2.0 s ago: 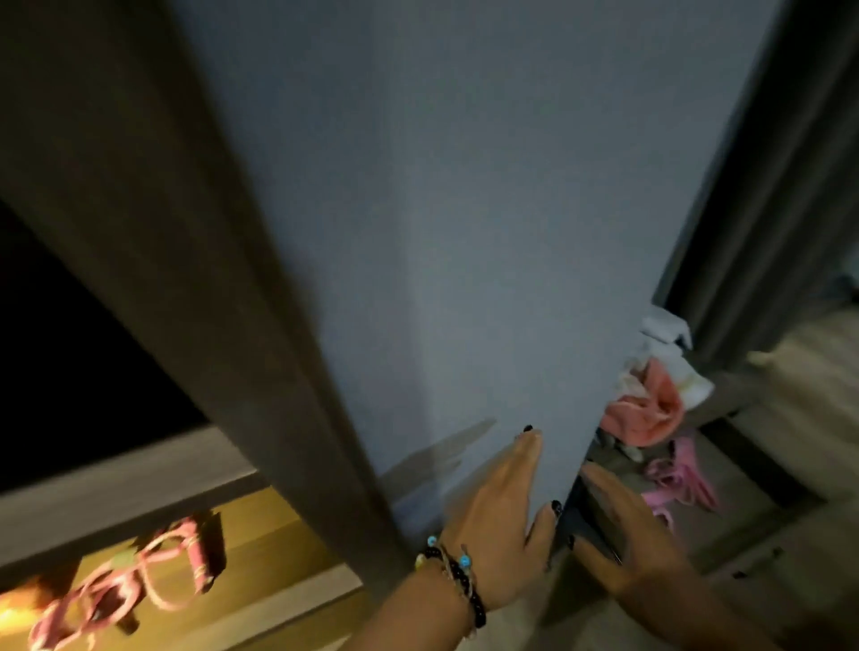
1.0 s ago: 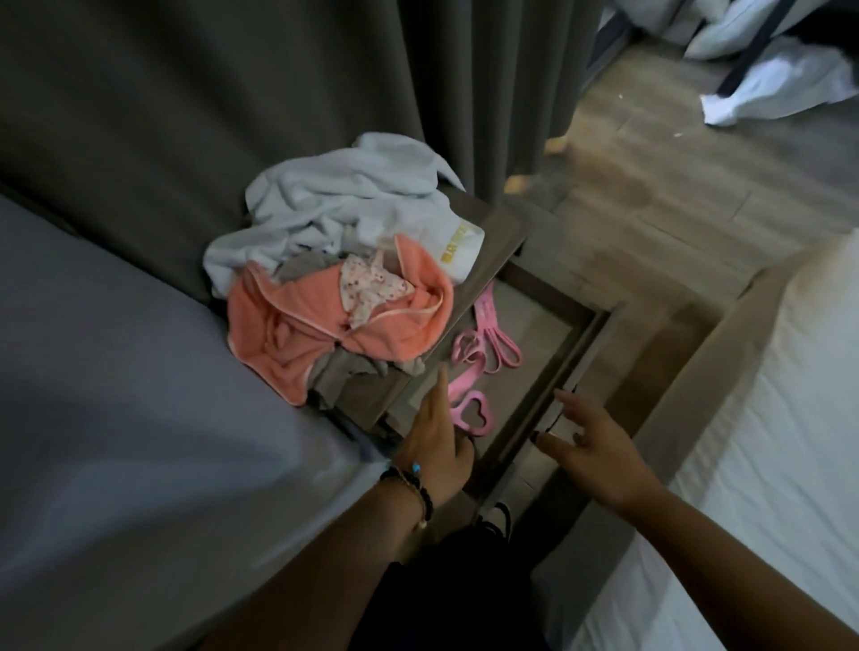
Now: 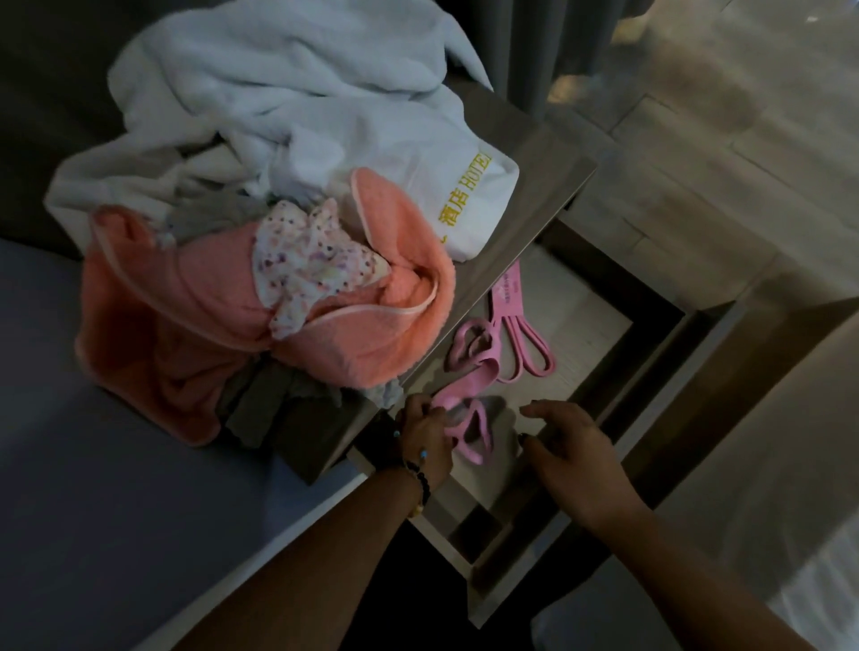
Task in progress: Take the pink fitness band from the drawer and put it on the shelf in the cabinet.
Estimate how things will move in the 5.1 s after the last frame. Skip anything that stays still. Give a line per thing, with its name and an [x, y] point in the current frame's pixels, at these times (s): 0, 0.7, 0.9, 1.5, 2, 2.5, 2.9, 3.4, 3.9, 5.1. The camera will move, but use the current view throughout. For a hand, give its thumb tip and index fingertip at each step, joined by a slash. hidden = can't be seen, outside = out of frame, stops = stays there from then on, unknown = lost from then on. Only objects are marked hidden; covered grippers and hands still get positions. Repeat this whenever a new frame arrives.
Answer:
pink band with heart-shaped handles: [463, 389] [493, 326] [512, 389] [563, 398] [585, 455] [613, 474] [612, 496] [817, 597] outside [619, 575]
bundled pink loop band with label: [510, 309] [510, 309] [510, 309] [510, 309] [499, 309] [534, 355] [576, 411] [773, 452] outside [586, 466]
wooden nightstand drawer: [544, 389] [544, 389] [544, 389] [544, 389] [544, 389] [544, 389] [544, 389] [544, 389] [555, 405] [481, 345]
left hand: [447, 429]/[447, 415] [483, 322]/[495, 296] [519, 335]/[526, 326] [514, 367]/[521, 360] [491, 380]/[466, 358] [522, 385]/[518, 385] [569, 429]/[580, 452] [645, 443]/[625, 405] [595, 495]/[620, 461] [431, 434]/[431, 383]
right hand: [522, 436]/[515, 402] [540, 387]/[532, 341] [589, 359]/[552, 367] [625, 395]/[643, 355] [634, 410]/[678, 364] [614, 432]/[661, 342] [608, 438]/[603, 395] outside outside [632, 480]/[624, 466]

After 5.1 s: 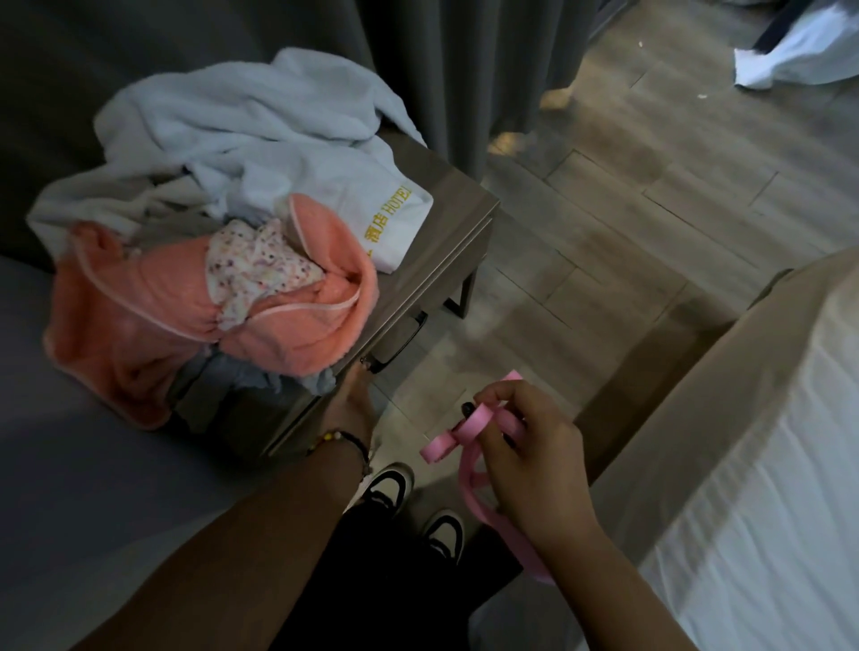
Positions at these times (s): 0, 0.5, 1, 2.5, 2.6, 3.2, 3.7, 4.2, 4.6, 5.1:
pink band with heart-shaped handles: [490, 507] [496, 498] [365, 158] hidden hidden hidden hidden hidden hidden outside
bundled pink loop band with label: [470, 424] [451, 377] [254, 90] hidden hidden hidden hidden hidden hidden hidden
wooden nightstand drawer: [396, 336] [369, 315] hidden hidden hidden hidden hidden hidden hidden hidden
right hand: [486, 419]/[475, 405] [474, 371]/[463, 350] outside unknown

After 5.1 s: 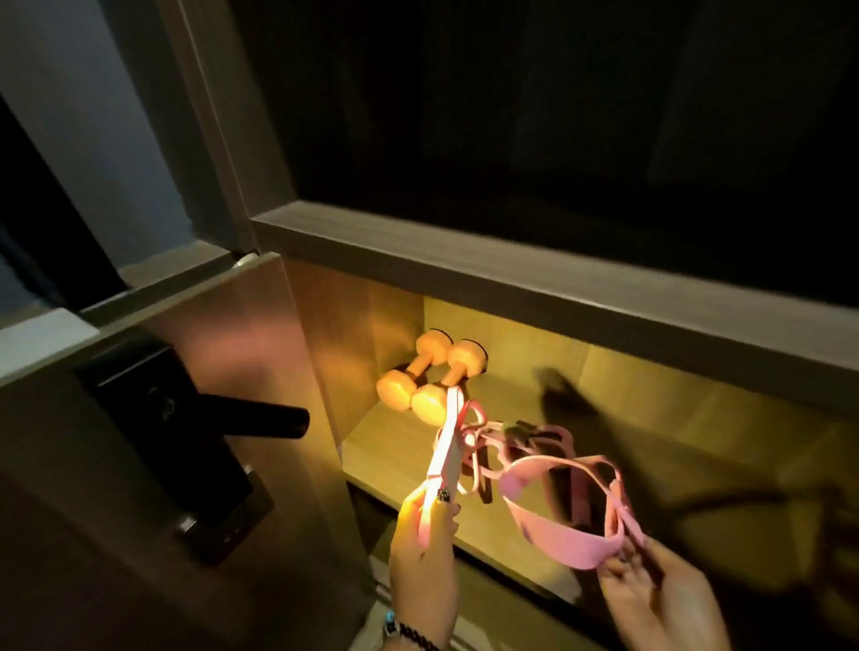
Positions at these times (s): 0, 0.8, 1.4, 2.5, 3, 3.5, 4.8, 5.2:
pink band with heart-shaped handles: [570, 517] outside [629, 637] [671, 529] [668, 531] [584, 504] [558, 605] [470, 600]
bundled pink loop band with label: [447, 454] [467, 599] [554, 551] [604, 468] [604, 479] stops
left hand: [445, 484]/[448, 482] outside [538, 594]/[540, 579] [620, 525]/[624, 484] [613, 505]/[631, 497] [559, 488]/[576, 483] outside [482, 582]/[498, 575]
right hand: [633, 537]/[620, 524] outside outside [651, 588]/[646, 551] [658, 575]/[711, 561] [577, 544]/[627, 514] [664, 605]/[645, 591] [584, 610]/[575, 610]

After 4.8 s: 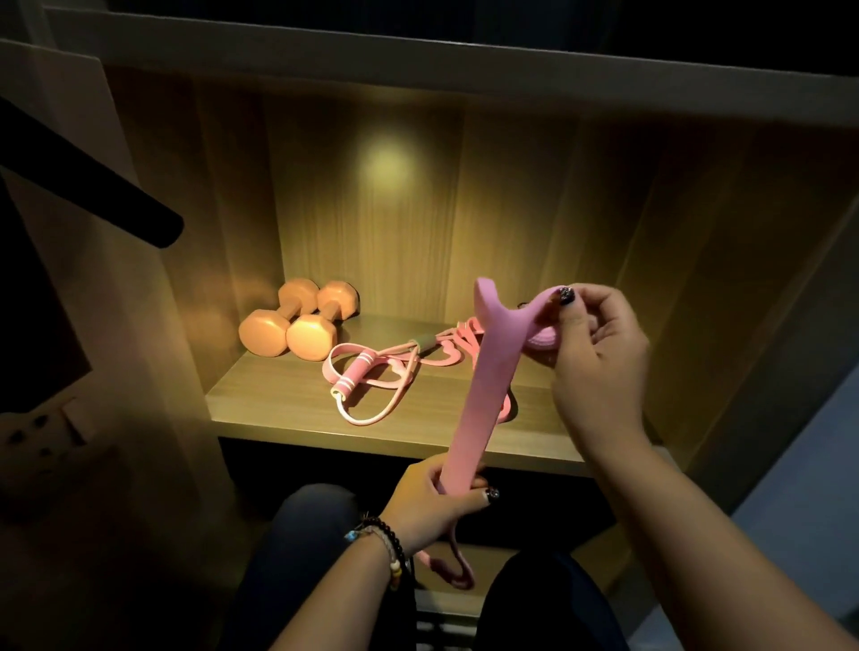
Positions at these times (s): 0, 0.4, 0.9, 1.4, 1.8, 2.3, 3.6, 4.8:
pink band with heart-shaped handles: [486, 389] [404, 435] [369, 420] [385, 422] [388, 412] [391, 424] [479, 464] [292, 377]
left hand: [490, 496]/[483, 474] [409, 431]/[422, 421] unknown
right hand: [570, 296]/[554, 293] [510, 368]/[503, 369] [396, 517]/[409, 481] [401, 538]/[402, 509] [398, 514]/[425, 505] [398, 528]/[411, 504] [493, 424]/[487, 443] [283, 412]/[296, 395]

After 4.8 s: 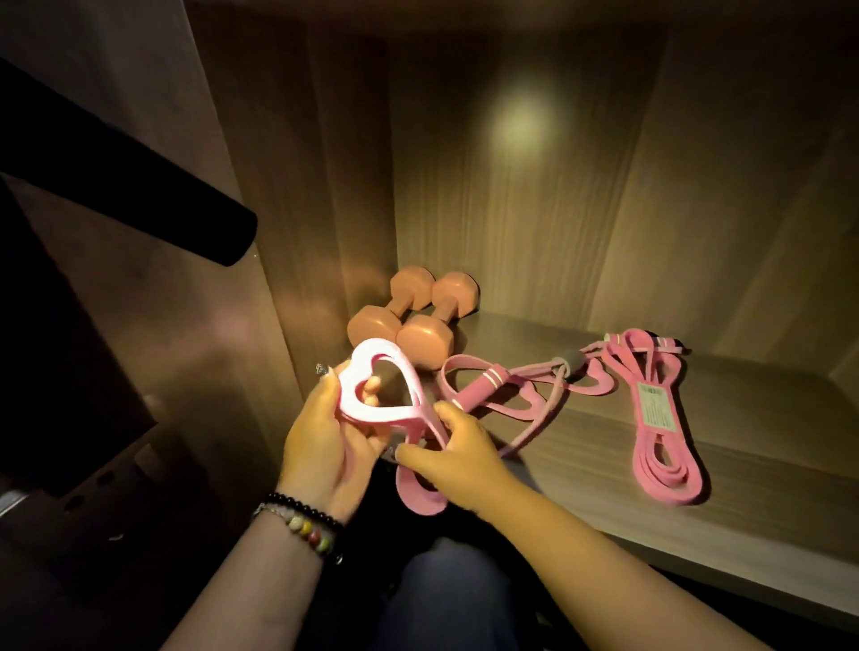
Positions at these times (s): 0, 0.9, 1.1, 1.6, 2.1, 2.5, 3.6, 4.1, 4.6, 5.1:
pink jump rope: [517, 389] [517, 389] [517, 389] [517, 389] [517, 389] [517, 389] [553, 369] [658, 346] [702, 429] [702, 429]
pink band with heart-shaped handles: [526, 389] [526, 389] [526, 389] [526, 389] [526, 389] [526, 389] [513, 387] [611, 369] [680, 331] [683, 316]
left hand: [334, 369]/[371, 359] [334, 385]/[347, 378] [330, 377]/[325, 382] [374, 417]/[332, 382] [348, 398]/[343, 379] [339, 395]/[333, 373] [391, 408]/[383, 373] [394, 402]/[400, 360] [578, 433]/[519, 339] [586, 457]/[602, 487]
right hand: [390, 456]/[405, 427] [433, 433]/[431, 396] [444, 436]/[438, 392] [443, 436]/[437, 408] [446, 436]/[439, 397] [452, 446]/[433, 420] [500, 427]/[503, 401] [676, 345]/[666, 362] [752, 218]/[702, 272] outside

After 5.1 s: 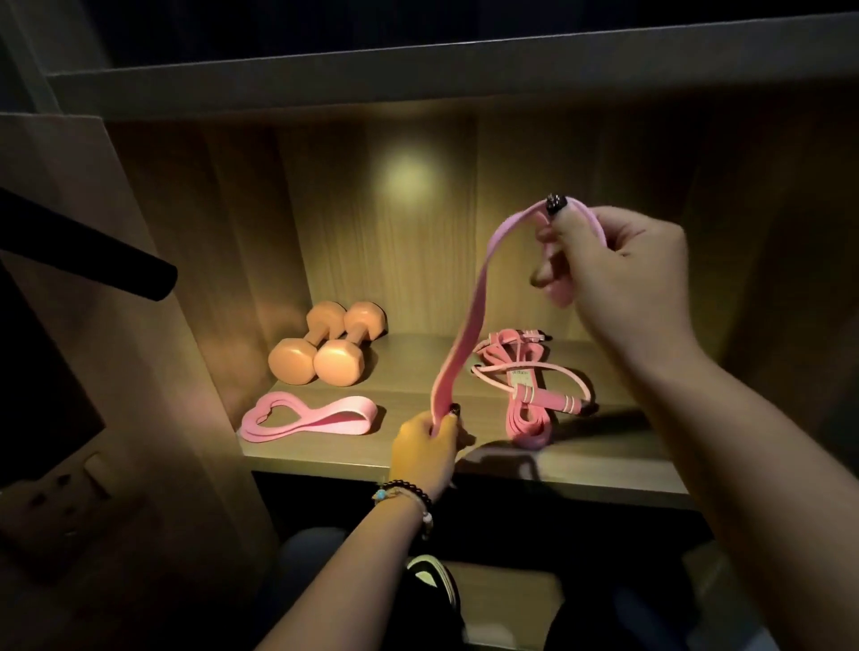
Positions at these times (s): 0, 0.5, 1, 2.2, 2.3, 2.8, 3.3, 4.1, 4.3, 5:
pink band with heart-shaped handles: [476, 302] [444, 444] [439, 510] [458, 508] [472, 507] [523, 507] [443, 440] [322, 367] [308, 344] [359, 359]
left hand: [455, 417]/[467, 436] [473, 529]/[481, 475] [425, 489]/[485, 481] [452, 514]/[463, 491] [454, 512]/[475, 496] [491, 471]/[513, 477] [421, 428]/[426, 416] [294, 360]/[304, 367] [282, 355]/[299, 363] [353, 361]/[323, 324]
right hand: [562, 204]/[535, 232] [505, 465]/[481, 427] [455, 539]/[426, 504] [489, 516]/[474, 520] [497, 513]/[482, 511] [574, 522]/[539, 501] [521, 472]/[497, 467] [373, 351]/[367, 357] [349, 320]/[344, 326] [352, 290]/[352, 308]

